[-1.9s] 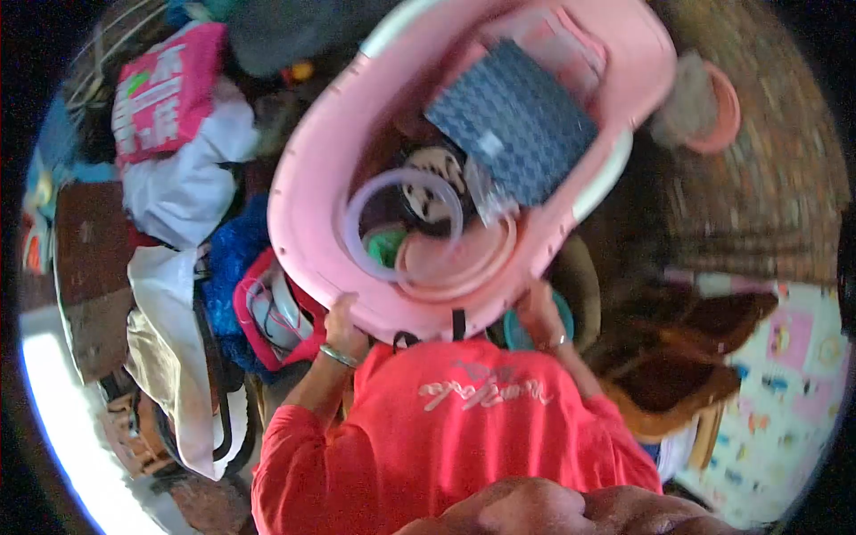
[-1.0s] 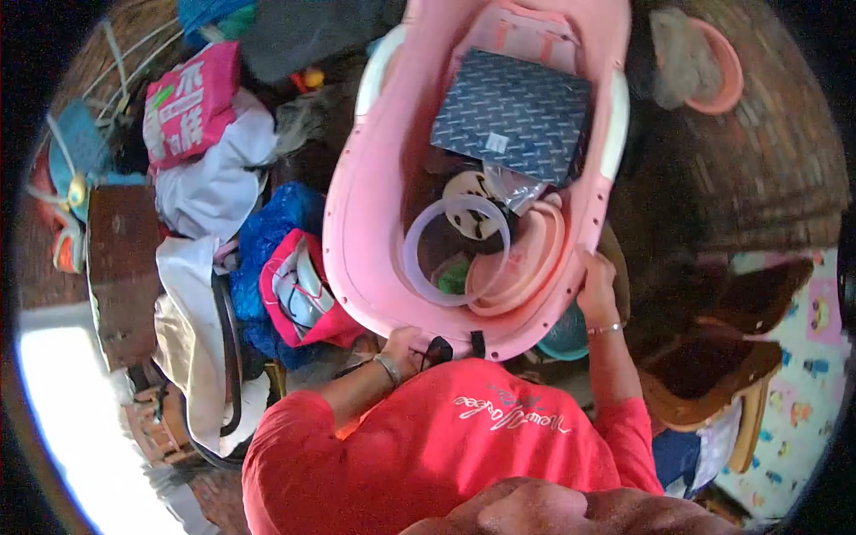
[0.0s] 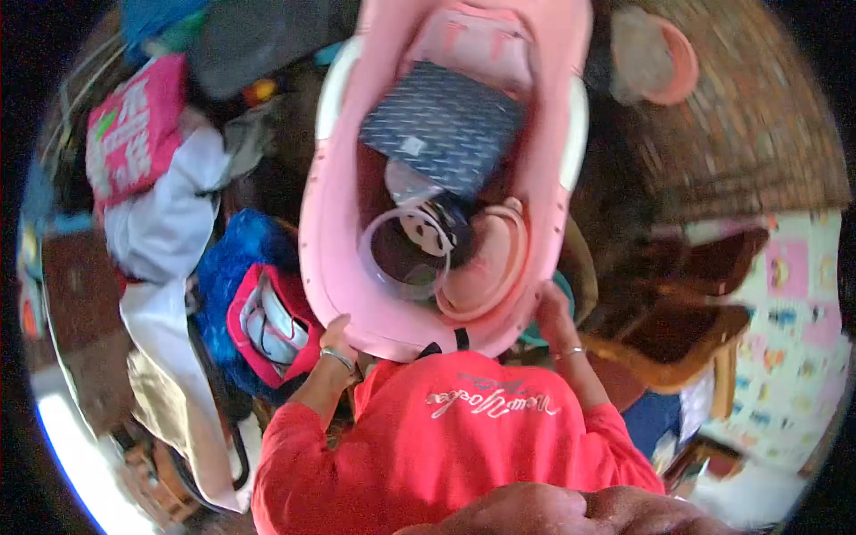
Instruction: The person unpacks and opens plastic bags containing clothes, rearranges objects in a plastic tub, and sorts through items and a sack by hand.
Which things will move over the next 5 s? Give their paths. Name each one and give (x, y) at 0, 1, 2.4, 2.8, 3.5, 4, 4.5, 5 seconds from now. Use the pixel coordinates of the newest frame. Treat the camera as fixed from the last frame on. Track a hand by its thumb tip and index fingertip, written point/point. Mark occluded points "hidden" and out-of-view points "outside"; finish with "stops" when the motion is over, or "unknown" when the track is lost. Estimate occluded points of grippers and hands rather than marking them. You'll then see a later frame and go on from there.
pink plastic baby bathtub: (448, 167) (652, 320) (527, 179) (535, 165) (609, 185) (583, 173) (516, 66) (449, 52)
left hand: (346, 315)/(347, 311) (502, 357)/(507, 351) (484, 219)/(445, 190) (507, 223)/(464, 192) (501, 223)/(471, 189) (499, 197)/(478, 176) (498, 205)/(482, 173) (458, 189)/(444, 166)
right hand: (544, 284)/(532, 284) (669, 258)/(671, 251) (661, 284)/(670, 287) (664, 279)/(674, 278) (661, 270)/(680, 265) (665, 266)/(682, 261) (514, 152)/(519, 117) (435, 129)/(416, 103)

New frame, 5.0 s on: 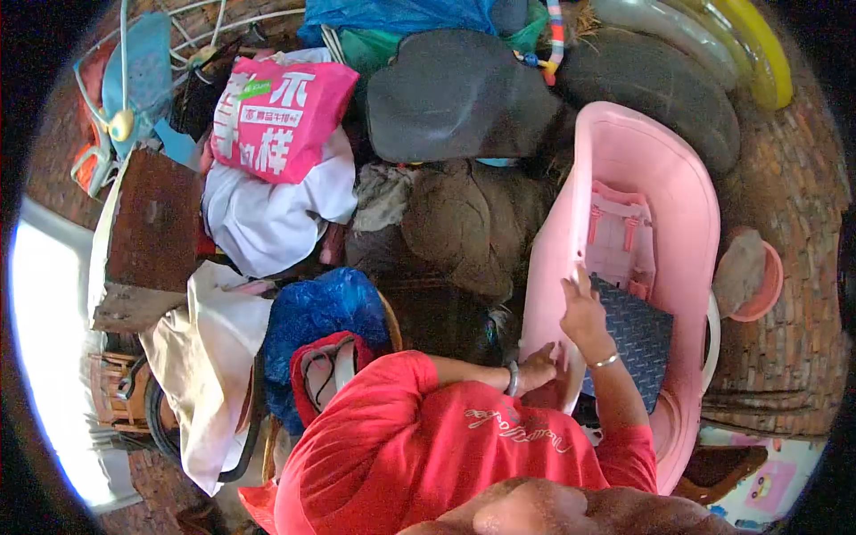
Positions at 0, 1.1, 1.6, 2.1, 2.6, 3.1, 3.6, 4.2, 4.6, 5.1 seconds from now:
pink plastic baby bathtub: (626, 288) (603, 321) (598, 301) (612, 297) (597, 285) (624, 277) (630, 225) stops
left hand: (563, 376)/(558, 343) (599, 285)/(584, 262) (594, 293)/(588, 275) (583, 298)/(577, 288) (596, 309)/(583, 293) (595, 308)/(579, 293) (418, 351)/(410, 341) (399, 372)/(395, 362) (395, 325)/(390, 320) (397, 263)/(393, 261)
right hand: (570, 316)/(566, 284) (692, 418)/(705, 417) (703, 350)/(704, 357) (722, 324)/(723, 332) (716, 323)/(723, 325) (695, 286)/(706, 273) (473, 319)/(460, 295) (453, 291)/(452, 283) (433, 225)/(438, 214) (429, 103)/(410, 116)

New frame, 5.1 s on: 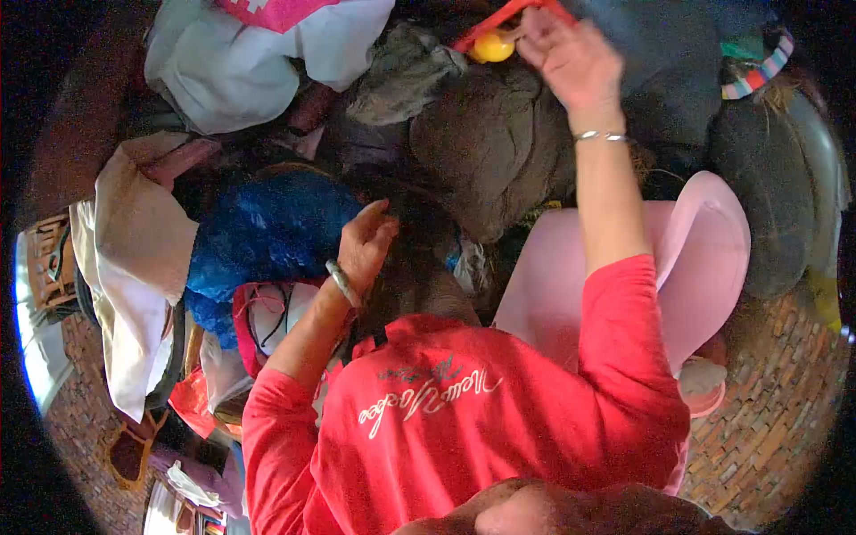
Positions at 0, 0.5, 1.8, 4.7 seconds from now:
dark grey mat: (649, 67) (635, 68) (701, 113) hidden
colorful toy xylophone: (502, 29) (502, 29) outside hidden
left hand: (392, 225)/(386, 207) (396, 224)/(391, 206) (689, 109)/(656, 59) unknown
right hand: (587, 23)/(540, 16) (555, 36)/(519, 55) (663, 142)/(640, 125) unknown

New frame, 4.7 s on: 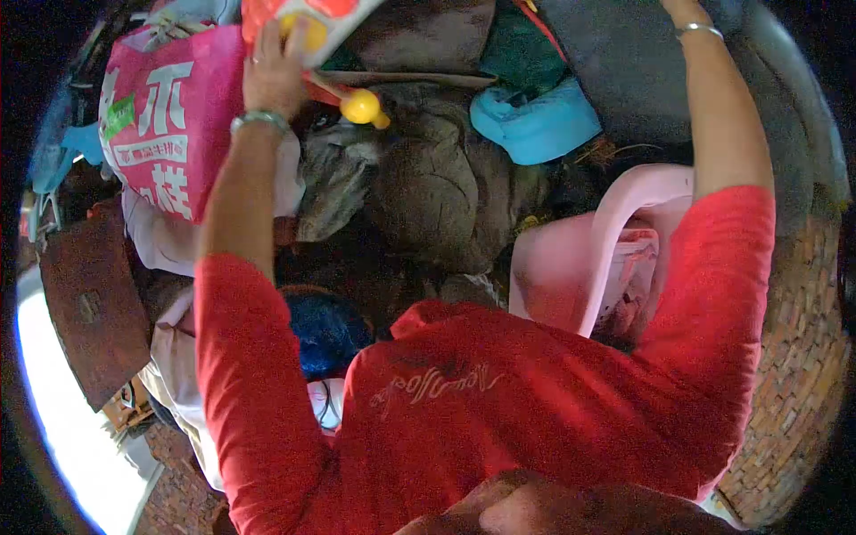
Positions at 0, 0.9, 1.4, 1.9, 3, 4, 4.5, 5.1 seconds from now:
grey-green woven sack: (415, 181) (415, 181) (415, 181) (401, 181) (413, 198) (457, 176) (453, 201) (450, 202)
colorful toy xylophone: hidden (284, 64) (311, 118) stops

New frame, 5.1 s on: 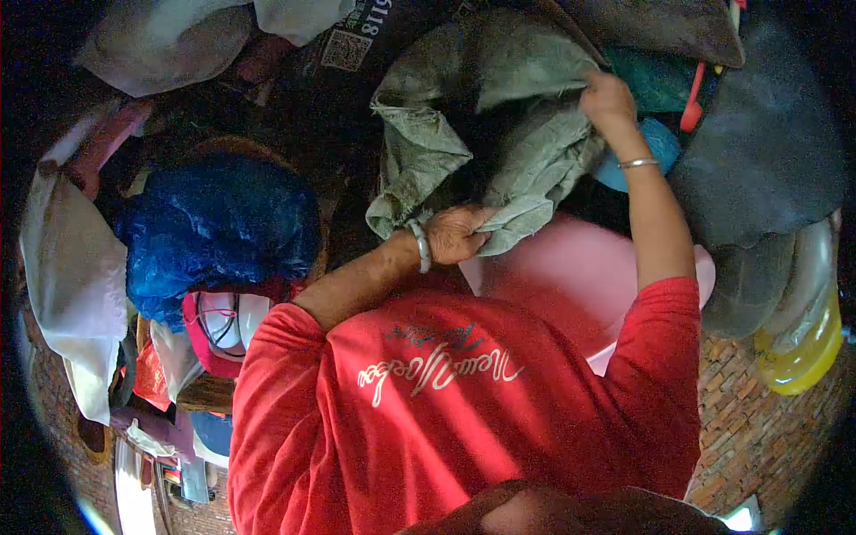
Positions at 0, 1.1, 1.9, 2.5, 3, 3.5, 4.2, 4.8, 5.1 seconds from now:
grey-green woven sack: (481, 134) (432, 110) (432, 111) (444, 106) (445, 103) (450, 112) (538, 163) (701, 358) (714, 387)
left hand: (484, 239)/(502, 213) (505, 217)/(508, 199) (491, 218)/(496, 189) (479, 230)/(487, 198) (360, 183)/(331, 121) (350, 231)/(350, 225) (478, 143)/(482, 135) (727, 285)/(736, 249) (745, 393)/(757, 370)
right hand: (590, 95)/(584, 81) (500, 76)/(508, 42) (471, 104)/(479, 90) (504, 153)/(500, 129) (547, 129)/(552, 107) (513, 99)/(523, 99) (437, 241)/(442, 236) (642, 274)/(710, 191) (675, 292)/(712, 251)

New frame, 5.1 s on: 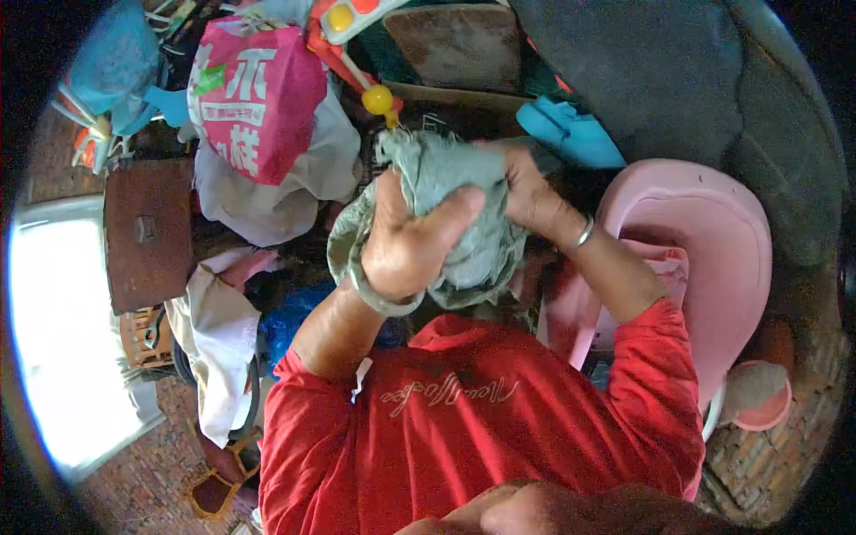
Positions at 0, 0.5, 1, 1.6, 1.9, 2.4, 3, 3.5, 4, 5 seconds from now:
grey-green woven sack: (448, 221) (342, 353) (305, 431) (248, 414) (221, 503) (214, 503) hidden hidden hidden hidden
crumpled clear plastic bag: hidden hidden hidden hidden hidden (496, 349) (496, 349) (502, 324) (497, 308) hidden
left hand: (459, 193)/(463, 169) (304, 380)/(285, 338) (213, 477)/(214, 465) (271, 437)/(239, 412) (135, 504)/(122, 487) outside/(281, 534) (249, 432)/(225, 422) (259, 364)/(239, 355) (260, 366)/(251, 362) (255, 362)/(247, 361)
right hand: (465, 203)/(449, 160) (350, 363)/(333, 343) (292, 367)/(272, 328) (187, 425)/(162, 395) unknown

